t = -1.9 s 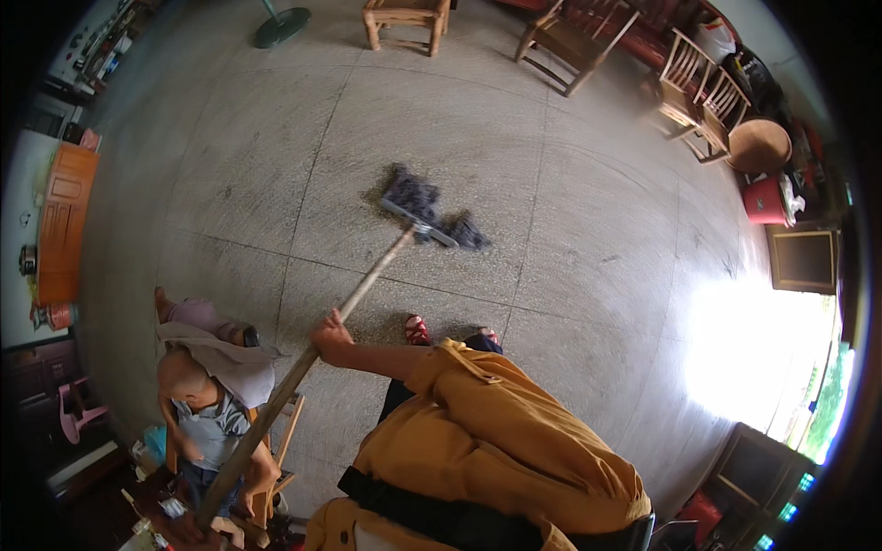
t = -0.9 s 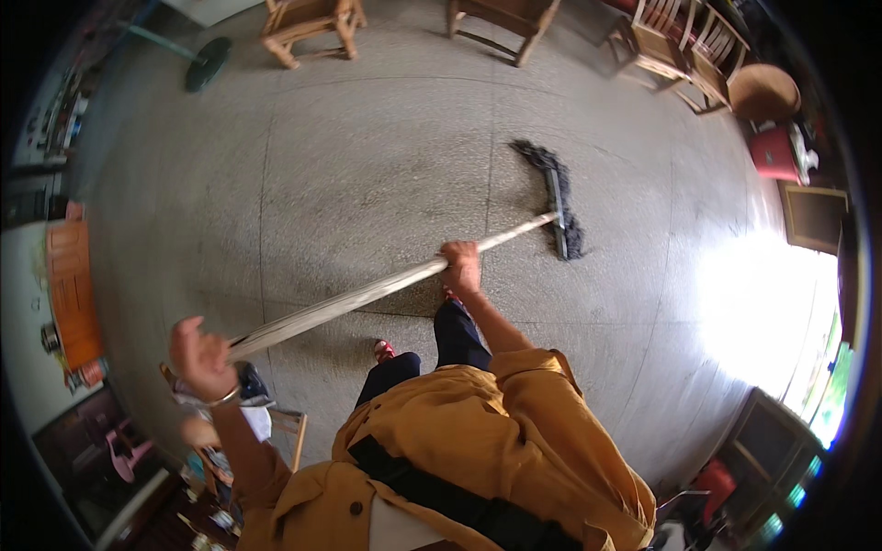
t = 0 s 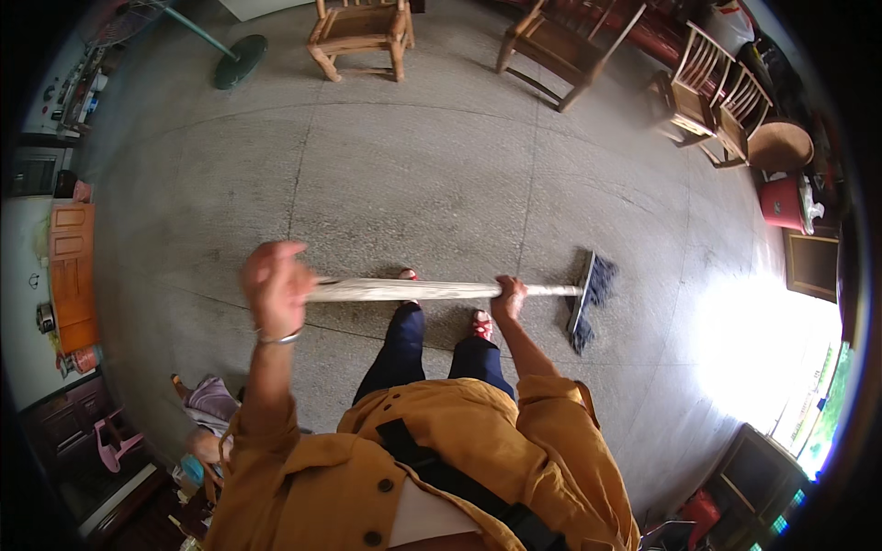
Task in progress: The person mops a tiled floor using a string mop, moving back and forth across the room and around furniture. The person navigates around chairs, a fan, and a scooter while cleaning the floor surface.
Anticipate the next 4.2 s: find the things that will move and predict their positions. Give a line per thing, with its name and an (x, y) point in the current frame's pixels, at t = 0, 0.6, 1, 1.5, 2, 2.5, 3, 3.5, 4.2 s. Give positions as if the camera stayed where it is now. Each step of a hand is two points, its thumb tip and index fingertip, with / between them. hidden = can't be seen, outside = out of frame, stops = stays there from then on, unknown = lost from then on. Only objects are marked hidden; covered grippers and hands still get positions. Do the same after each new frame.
string mop with wooden handle: (535, 291) (307, 179) (399, 158) (686, 171) (698, 187) (568, 127) (642, 141) (749, 199) (731, 206)
left hand: (277, 252)/(294, 252) (139, 420)/(119, 412) (92, 364)/(70, 348) (615, 32)/(614, 42) (644, 79)/(644, 88) outside outside (753, 116)/(750, 120) (740, 65)/(727, 66)
right hand: (498, 288)/(497, 279) (276, 248)/(273, 240) (328, 216)/(328, 207) (621, 171)/(622, 169) (637, 191)/(641, 191) (494, 115)/(498, 116) (590, 127)/(591, 124) (707, 181)/(708, 182) (695, 175)/(695, 178)

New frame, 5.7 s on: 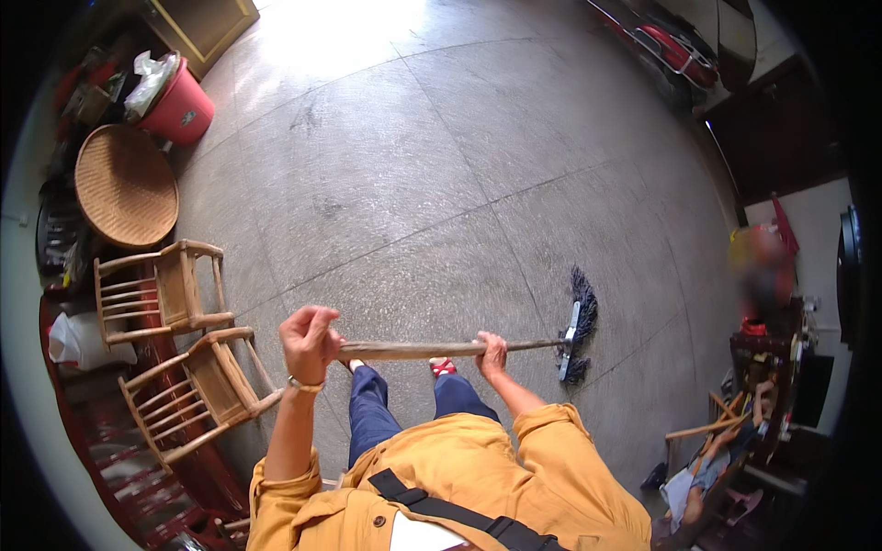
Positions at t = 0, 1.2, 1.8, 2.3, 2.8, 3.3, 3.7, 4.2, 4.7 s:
string mop with wooden handle: (517, 346) (214, 274) (379, 131) (443, 130) (230, 193) (164, 250) (182, 182) (336, 56) (320, 52)
left hand: (324, 309)/(334, 319) (69, 435)/(74, 433) (171, 160)/(178, 157) (301, 145)/(308, 139) (86, 291)/(86, 281) (84, 399)/(82, 396) (55, 299)/(53, 294) (196, 88)/(206, 77) (213, 68)/(224, 50)
right hand: (474, 340)/(480, 338) (189, 341)/(190, 339) (347, 177)/(348, 178) (450, 178)/(450, 178) (224, 247)/(227, 249) (166, 311)/(169, 310) (168, 237)/(170, 239) (323, 105)/(332, 104) (340, 97)/(350, 98)

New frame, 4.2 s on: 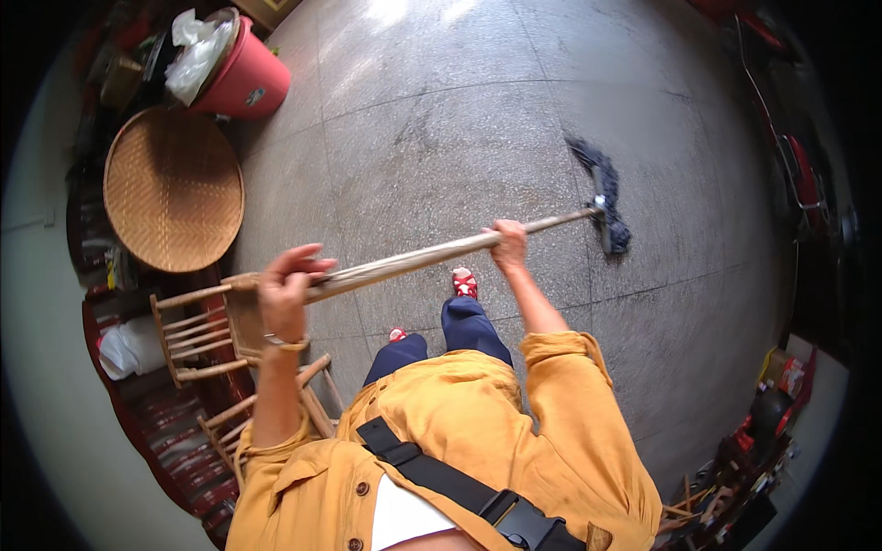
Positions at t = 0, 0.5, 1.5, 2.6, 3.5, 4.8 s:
string mop with wooden handle: (539, 225) (524, 230) (212, 232) (522, 62) (432, 51) (596, 39)
left hand: (302, 277)/(316, 249) (331, 249)/(354, 227) (138, 424)/(133, 412) (263, 51)/(278, 38) (196, 73)/(200, 71) outside
right hand: (483, 231)/(496, 235) (508, 226)/(521, 233) (220, 293)/(221, 292) (463, 90)/(461, 88) (388, 98)/(386, 94) (540, 61)/(543, 59)

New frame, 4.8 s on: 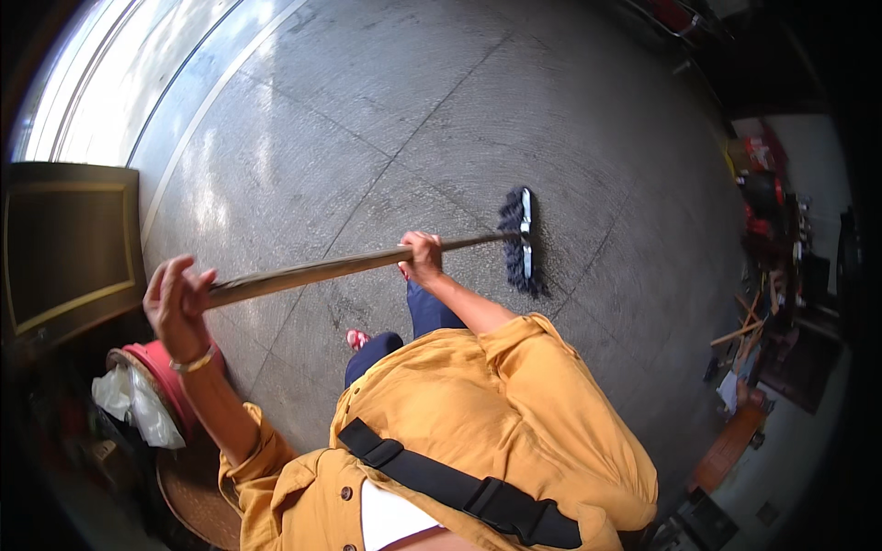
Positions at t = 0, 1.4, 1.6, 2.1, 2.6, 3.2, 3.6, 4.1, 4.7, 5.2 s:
string mop with wooden handle: (456, 244) (207, 316) (228, 203) (425, 121) (245, 174) (154, 372) (159, 359) (152, 144) (239, 82) (117, 203)
left hand: (174, 268)/(189, 256) (184, 539)/(185, 535) (116, 404)/(119, 397) (251, 125)/(262, 127) (102, 275)/(113, 270) outside outside (59, 313)/(64, 309) (111, 112)/(119, 110) (53, 354)/(55, 349)
right hand: (406, 250)/(407, 247) (222, 379)/(222, 378) (231, 258)/(230, 258) (430, 161)/(429, 159) (285, 199)/(286, 199) (199, 414)/(200, 414) (200, 409)/(201, 408) (170, 192)/(168, 194) (282, 117)/(285, 116) (154, 240)/(153, 238)

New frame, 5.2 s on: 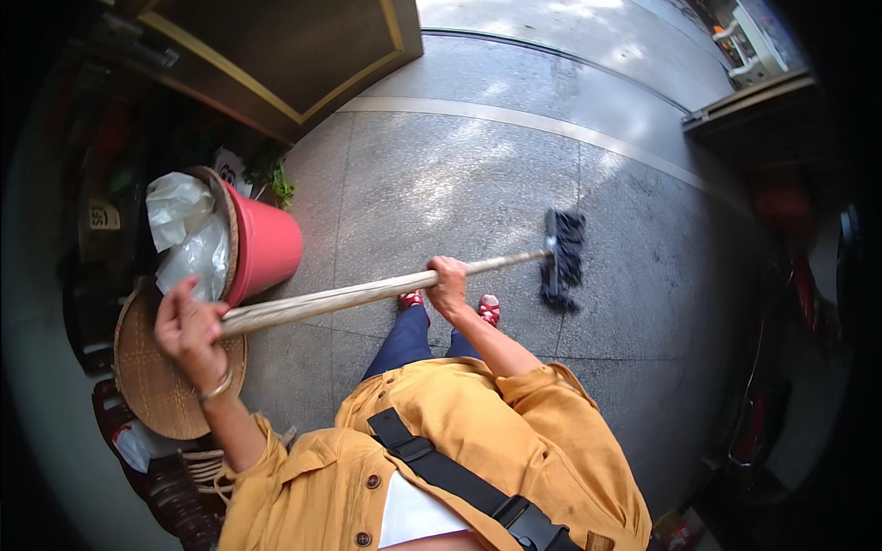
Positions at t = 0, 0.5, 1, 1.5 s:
string mop with wooden handle: (482, 266) (265, 244) (329, 154) (563, 70)
left hand: (182, 293)/(191, 281) (99, 475)/(100, 469) (131, 370)/(135, 366) (364, 13)/(372, 19)
right hand: (427, 273)/(429, 272) (242, 317)/(240, 313) (295, 225)/(294, 226) (507, 101)/(505, 97)

